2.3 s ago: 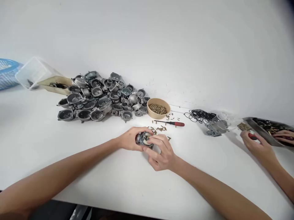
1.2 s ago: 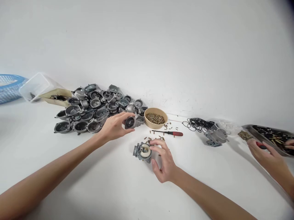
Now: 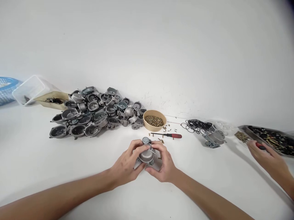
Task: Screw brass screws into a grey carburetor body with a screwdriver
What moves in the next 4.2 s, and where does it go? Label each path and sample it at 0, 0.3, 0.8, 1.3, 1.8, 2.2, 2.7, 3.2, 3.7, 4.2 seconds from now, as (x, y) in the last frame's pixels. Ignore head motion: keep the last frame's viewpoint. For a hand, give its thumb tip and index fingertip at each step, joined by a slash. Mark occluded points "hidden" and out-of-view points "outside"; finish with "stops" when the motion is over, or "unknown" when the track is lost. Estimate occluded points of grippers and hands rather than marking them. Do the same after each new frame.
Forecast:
brass screw: hidden hidden hidden hidden hidden hidden hidden (160, 141) (164, 143) (148, 179)
left hand: (143, 160)/(150, 147) (146, 164)/(149, 148) (148, 171)/(144, 140) (144, 165)/(145, 139) (144, 166)/(147, 139) (144, 164)/(149, 137) (140, 157)/(149, 144) (140, 152)/(149, 143) (138, 153)/(145, 146) (149, 183)/(152, 178)
right hand: (147, 168)/(151, 146) (151, 163)/(152, 144) (153, 165)/(154, 146) (151, 162)/(152, 145) (151, 162)/(153, 145) (157, 159)/(154, 147) (161, 143)/(159, 138) (161, 141)/(160, 142) (168, 140)/(166, 144) (152, 177)/(151, 180)

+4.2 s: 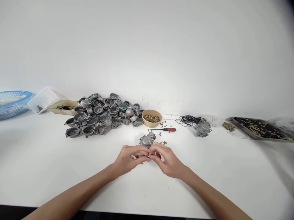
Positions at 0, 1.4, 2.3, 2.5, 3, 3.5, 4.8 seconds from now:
grey carburetor body: (147, 144) (147, 144) (146, 146) (146, 146) (144, 148) (146, 147) (143, 138)
red-handled screwdriver: (167, 130) (167, 130) (167, 130) (167, 130) (167, 130) (167, 130) (176, 104)
brass screw: (148, 156) (140, 140) hidden hidden hidden hidden hidden
brass screw: (150, 156) (154, 144) (152, 145) (152, 145) (150, 147) (150, 149) hidden
left hand: (149, 159)/(151, 155) (141, 140)/(141, 139) (149, 152)/(148, 137) (148, 151)/(148, 137) (146, 153)/(147, 139) (150, 152)/(147, 138) (147, 144)/(143, 134)
right hand: (152, 155)/(150, 157) (158, 144)/(155, 145) (156, 145)/(152, 146) (156, 146)/(152, 148) (155, 148)/(151, 151) (154, 149)/(150, 151) (176, 104)/(178, 102)

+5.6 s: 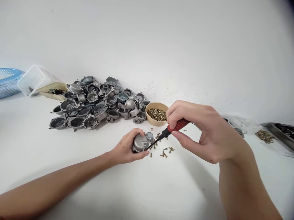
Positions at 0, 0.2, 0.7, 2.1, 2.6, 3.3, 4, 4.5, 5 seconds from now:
red-handled screwdriver: (168, 131) (165, 131) (154, 131) (145, 134) (142, 132) (145, 131) (146, 127) (141, 131) (146, 130)
right hand: (175, 130)/(173, 132) (173, 130)/(171, 133) (164, 132)/(145, 115) (153, 136)/(140, 116) (151, 133)/(140, 114) (145, 144)/(142, 113) (151, 134)/(142, 117) (150, 134)/(136, 118) (152, 134)/(141, 122)

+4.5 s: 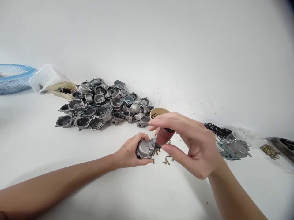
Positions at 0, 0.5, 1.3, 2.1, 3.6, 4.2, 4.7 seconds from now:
left hand: (152, 162)/(149, 141) (152, 161)/(149, 142) (152, 159)/(148, 141) (150, 163)/(143, 147) (147, 160)/(142, 147) (146, 159)/(144, 148) (146, 157)/(145, 143)
right hand: (162, 141)/(152, 125) (163, 141)/(156, 129) (164, 141)/(152, 126) (162, 147)/(160, 124) (160, 151)/(150, 135) (161, 148)/(154, 136) (156, 147)/(148, 132)

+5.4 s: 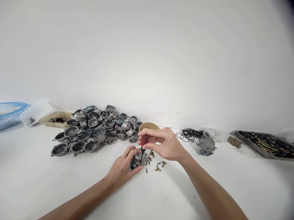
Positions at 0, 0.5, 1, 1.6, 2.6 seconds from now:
grey carburetor body: (137, 161) (136, 161) (138, 164) (154, 190) (220, 148)
grey carburetor float bowl cover: (140, 158) (140, 157) (141, 159) (161, 190) (223, 146)
red-handled screwdriver: (144, 145) (173, 134) (173, 152) (167, 158) (167, 158)
left hand: (140, 165)/(140, 153) (139, 168)/(140, 154) (137, 171)/(141, 156) (149, 200)/(148, 171) (142, 181)/(149, 181)
right hand: (144, 146)/(137, 137) (174, 135)/(176, 130) (174, 154)/(172, 152) (158, 199)/(152, 173) (219, 150)/(225, 139)

